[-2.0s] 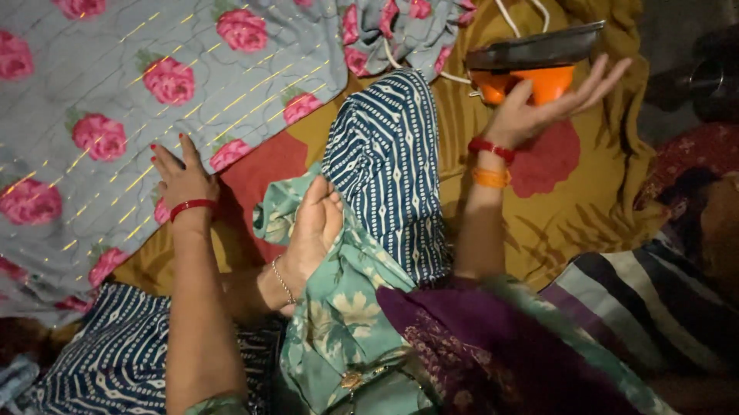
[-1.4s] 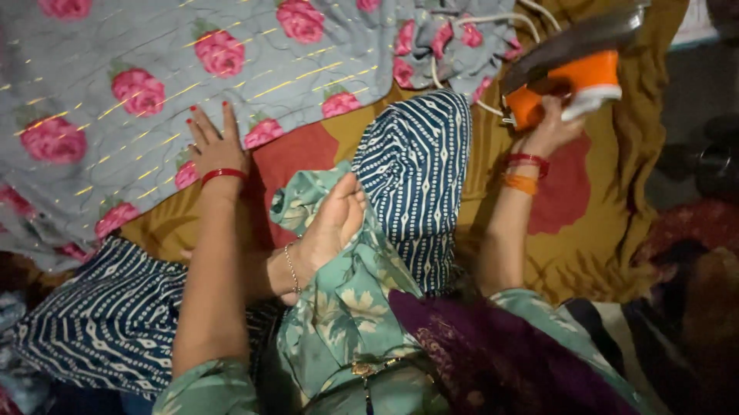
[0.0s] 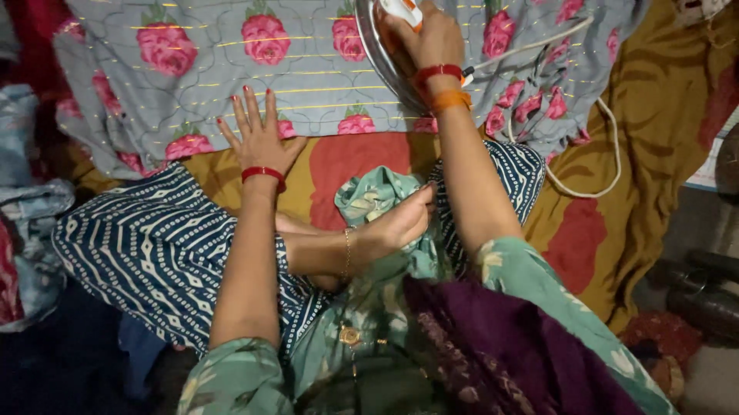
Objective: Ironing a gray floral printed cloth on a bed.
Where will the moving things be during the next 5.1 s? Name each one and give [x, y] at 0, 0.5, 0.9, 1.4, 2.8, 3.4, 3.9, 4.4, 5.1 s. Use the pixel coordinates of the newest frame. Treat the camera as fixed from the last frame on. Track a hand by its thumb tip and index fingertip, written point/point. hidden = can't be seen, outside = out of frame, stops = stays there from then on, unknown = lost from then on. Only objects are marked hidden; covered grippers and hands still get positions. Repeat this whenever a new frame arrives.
orange and white electric iron: [404, 44] [382, 112] [376, 62] [342, 125] [297, 104] [283, 77] [298, 114] [287, 88] [278, 43]
left hand: [308, 138]/[269, 91] [304, 138]/[263, 95] [304, 136]/[270, 90] [257, 136]/[216, 88] [252, 138]/[223, 102] [254, 144]/[232, 104] [251, 143]/[230, 112] [283, 102]/[256, 78] [290, 40]/[252, 1]
right hand: [388, 23]/[418, 14] [361, 113]/[385, 88] [353, 46]/[384, 36] [318, 137]/[340, 107] [277, 97]/[294, 80] [257, 55]/[276, 51] [286, 94]/[294, 99] [316, 78]/[325, 69] [373, 110]/[382, 65]

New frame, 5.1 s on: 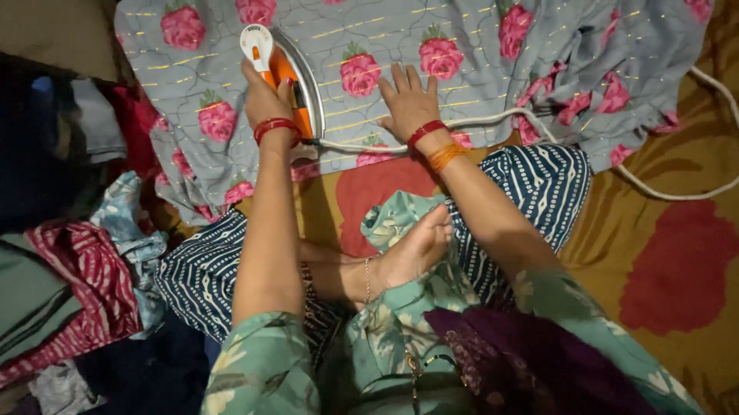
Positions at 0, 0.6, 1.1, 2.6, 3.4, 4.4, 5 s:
orange and white electric iron: [283, 86] [323, 116] [320, 72] [366, 93] [393, 95] [403, 93] [413, 75]
left hand: [286, 81]/[245, 60] [328, 108]/[297, 84] [322, 64]/[294, 37] [379, 86]/[352, 55] [407, 88]/[382, 56] [417, 81]/[395, 50] [426, 62]/[407, 29]
right hand: [381, 126]/[381, 79] [384, 119]/[389, 73] [389, 106]/[396, 59] [428, 100]/[438, 52] [444, 89]/[452, 53] [451, 79]/[451, 56] [447, 80]/[450, 65]

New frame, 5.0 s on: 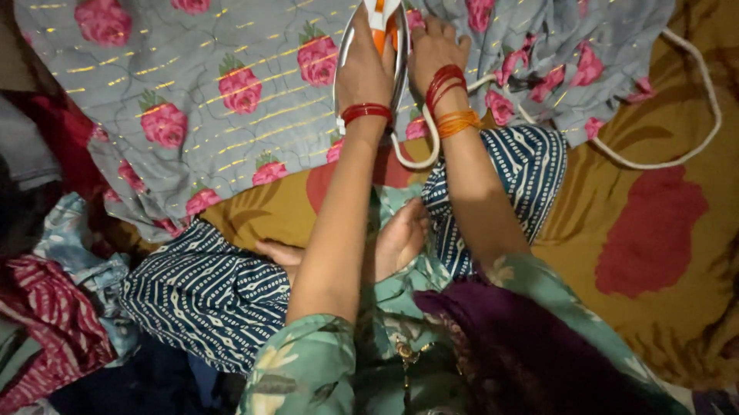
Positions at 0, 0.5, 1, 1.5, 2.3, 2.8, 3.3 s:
orange and white electric iron: [374, 58] [362, 115] [362, 59] [357, 89] outside [321, 49] outside
left hand: [387, 41]/[360, 4] [375, 108]/[349, 79] [376, 46]/[349, 15] [345, 102]/[334, 78] [266, 149]/[235, 123] [248, 99]/[223, 76] [248, 76]/[207, 44]
right hand: [417, 55]/[419, 36] [414, 79]/[417, 49] [398, 32]/[398, 16] [347, 69]/[365, 19] outside [299, 31]/[335, 9] outside

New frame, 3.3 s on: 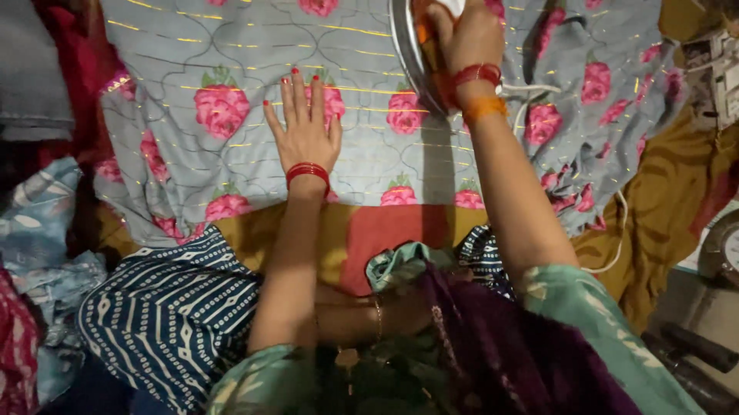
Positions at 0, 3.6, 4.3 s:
orange and white electric iron: [436, 46] [409, 54] [464, 16]
left hand: [336, 117]/[314, 76] [347, 133]/[320, 92] [352, 132]/[322, 89]
right hand: [431, 8]/[464, 13] [402, 17]/[428, 13] outside

